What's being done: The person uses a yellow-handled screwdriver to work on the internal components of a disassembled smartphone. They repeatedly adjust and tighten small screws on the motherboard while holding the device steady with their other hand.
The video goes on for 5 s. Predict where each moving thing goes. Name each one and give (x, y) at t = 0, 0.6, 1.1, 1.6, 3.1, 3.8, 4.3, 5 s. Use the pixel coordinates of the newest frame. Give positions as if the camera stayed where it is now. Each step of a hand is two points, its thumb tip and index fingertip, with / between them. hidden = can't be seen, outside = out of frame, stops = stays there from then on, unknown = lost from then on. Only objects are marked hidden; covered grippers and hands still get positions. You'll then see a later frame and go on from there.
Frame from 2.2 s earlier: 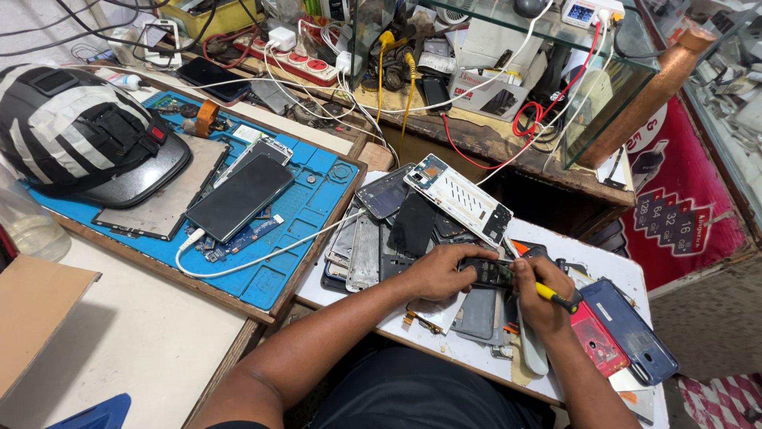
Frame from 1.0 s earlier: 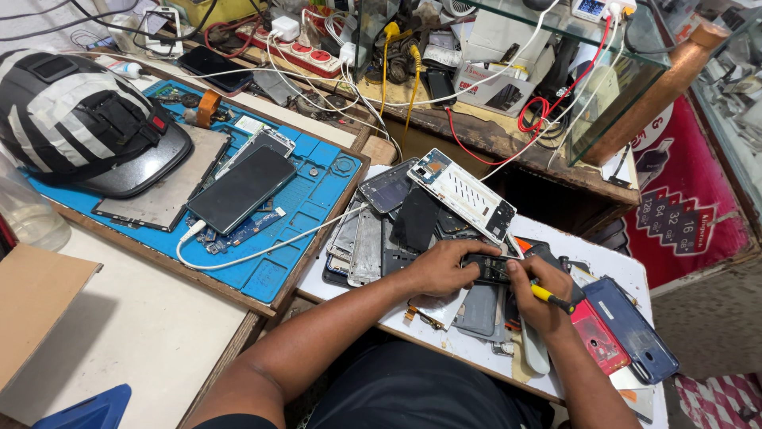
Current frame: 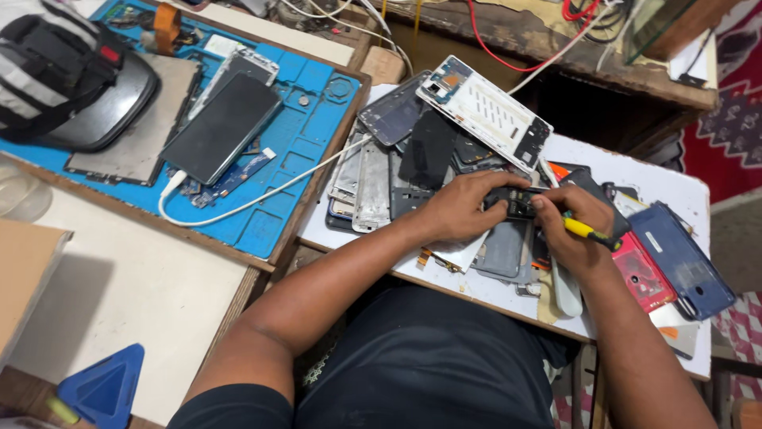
right hand: (538, 196)/(542, 201) (555, 184)/(556, 198) (540, 196)/(543, 203) stops

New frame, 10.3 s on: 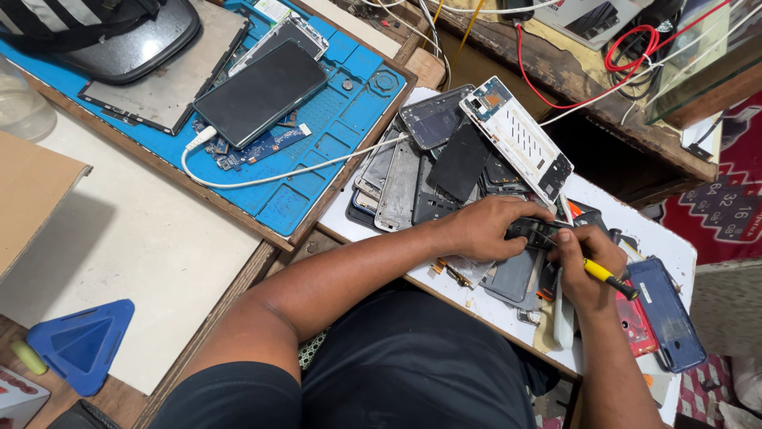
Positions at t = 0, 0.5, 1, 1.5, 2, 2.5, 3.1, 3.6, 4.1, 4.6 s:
yellow-handled screwdriver: (598, 271) (599, 267) (598, 271) (602, 266) (633, 274) (639, 326) (648, 403) (586, 286) (558, 281) (550, 276)
small black opened phone: (537, 232) (535, 233) (535, 235) (538, 234) (541, 234) (529, 219) (549, 234) (545, 232) (540, 222) (538, 222)
left hand: (521, 244)/(550, 214) (521, 244)/(548, 215) (520, 245)/(550, 215) (519, 242)/(550, 215) (516, 242)/(548, 217) (507, 230)/(535, 202) (527, 242)/(559, 218) (526, 240)/(548, 213) (517, 228)/(543, 208) (511, 224)/(544, 205)
right hand: (563, 230)/(559, 240) (572, 225)/(568, 234) (559, 233)/(554, 245) (574, 225)/(566, 236) (603, 227)/(589, 235) (603, 336)/(615, 321) (567, 272)/(584, 264) (566, 262)/(575, 245) (544, 264)/(556, 241) (539, 262)/(546, 237)

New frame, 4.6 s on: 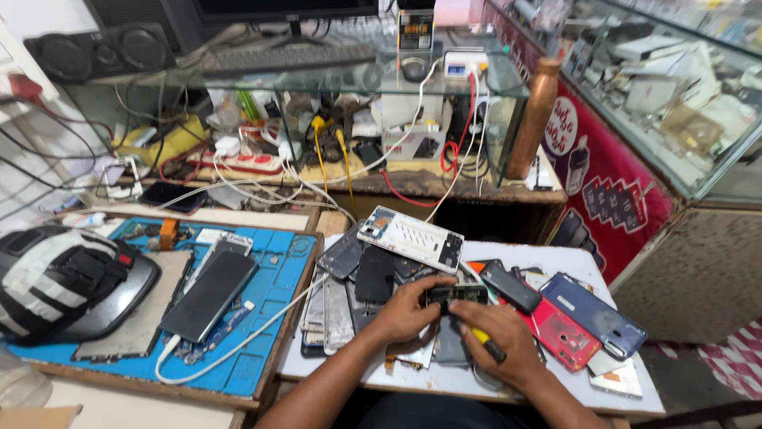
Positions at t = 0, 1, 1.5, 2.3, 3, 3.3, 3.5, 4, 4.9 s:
yellow-handled screwdriver: (481, 336) (494, 334) (502, 333) (496, 330) (502, 330) (505, 332) (501, 336) (501, 337) (501, 326)
right hand: (468, 329)/(458, 307) (478, 327)/(468, 311) (481, 323)/(474, 311) (478, 322)/(470, 308) (479, 323)/(472, 310) (482, 323)/(474, 313) (478, 329)/(469, 318) (478, 328)/(470, 320) (480, 318)/(473, 307)

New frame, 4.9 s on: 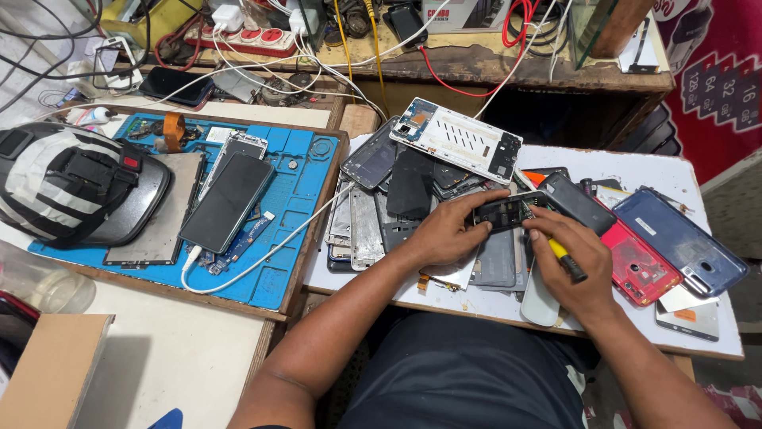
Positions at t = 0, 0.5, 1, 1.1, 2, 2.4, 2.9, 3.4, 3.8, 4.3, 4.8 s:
yellow-handled screwdriver: (557, 248) (539, 257) (535, 260) (544, 253) (547, 252) (562, 245) (556, 259) (555, 255) (568, 245) (554, 250) (548, 251)
right hand: (531, 236)/(525, 223) (519, 246)/(513, 233) (520, 247)/(514, 232) (522, 244)/(516, 230) (524, 242)/(518, 230) (543, 230)/(537, 218) (535, 248)/(529, 241) (533, 246)/(526, 236) (542, 232)/(536, 220) (533, 239)/(527, 225) (531, 241)/(525, 227)

